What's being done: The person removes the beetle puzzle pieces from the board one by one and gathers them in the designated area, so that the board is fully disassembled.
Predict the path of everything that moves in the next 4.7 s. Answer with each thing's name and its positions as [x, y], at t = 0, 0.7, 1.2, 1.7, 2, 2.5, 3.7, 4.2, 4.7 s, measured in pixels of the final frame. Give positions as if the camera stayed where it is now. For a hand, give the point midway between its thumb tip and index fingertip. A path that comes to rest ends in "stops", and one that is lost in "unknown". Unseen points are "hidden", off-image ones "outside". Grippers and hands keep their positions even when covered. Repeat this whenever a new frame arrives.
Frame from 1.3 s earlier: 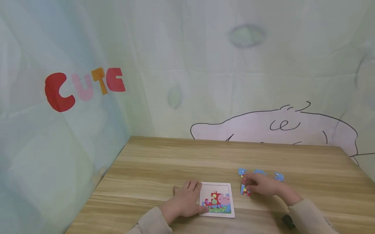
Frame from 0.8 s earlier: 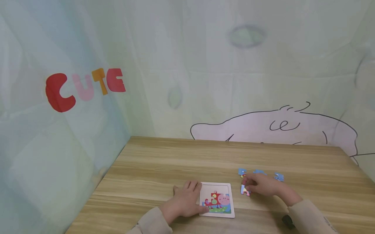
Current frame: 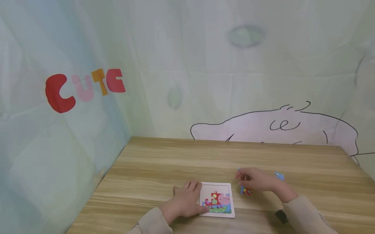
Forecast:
right hand: [229, 181] [214, 185] [208, 191] [208, 196] stops

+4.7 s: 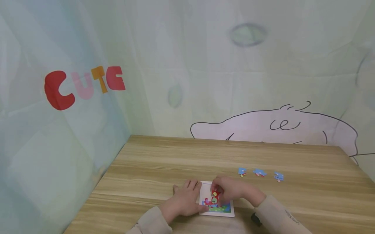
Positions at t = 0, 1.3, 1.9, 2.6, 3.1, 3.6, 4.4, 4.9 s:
red spotted puzzle piece: [215, 197] [216, 196] [217, 194] [216, 192] [224, 187] [241, 185] [258, 187] [264, 189]
right hand: [208, 197] [210, 196] [210, 194] [209, 191] [216, 186] [233, 183] [249, 184] [255, 187]

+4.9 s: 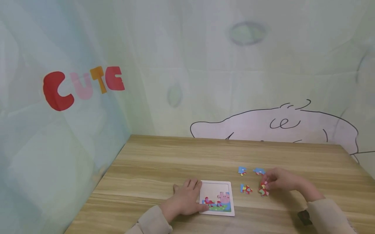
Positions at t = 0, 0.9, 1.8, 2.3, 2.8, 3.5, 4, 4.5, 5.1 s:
right hand: [255, 186] [254, 186] [238, 179] [224, 186] [217, 193] [215, 198] stops

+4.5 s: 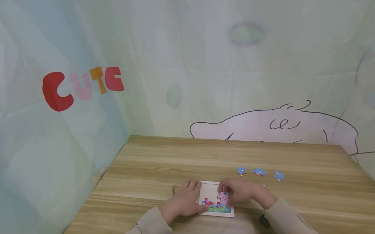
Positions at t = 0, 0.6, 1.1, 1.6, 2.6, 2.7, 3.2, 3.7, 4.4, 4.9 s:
pink puzzle piece: [223, 197] [223, 197] [224, 197] [224, 197] [223, 197] [223, 197] [223, 198] [223, 197] [227, 194] [249, 186]
right hand: [216, 198] [216, 197] [218, 198] [218, 199] [219, 198] [219, 198] [218, 198] [218, 197] [220, 193] [240, 186]

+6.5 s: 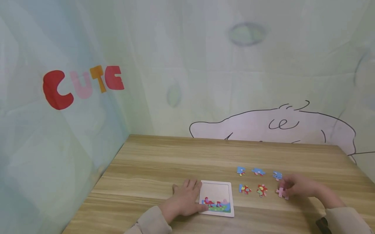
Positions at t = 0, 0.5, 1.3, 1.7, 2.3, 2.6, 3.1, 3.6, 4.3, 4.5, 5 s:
right hand: [273, 191] [274, 190] [238, 181] [212, 193] [202, 199] [201, 201] [202, 202] [202, 202] [201, 197] [201, 196] [207, 193]

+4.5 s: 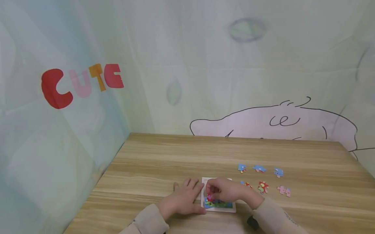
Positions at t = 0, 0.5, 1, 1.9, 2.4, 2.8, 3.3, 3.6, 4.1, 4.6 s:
blue, green and red corner puzzle piece: [209, 200] [213, 197] [232, 200] [248, 210] stops
right hand: [203, 194] [209, 191] [227, 193] [241, 204] [240, 205] [241, 205] [236, 198] [228, 196] [216, 197] [211, 200]

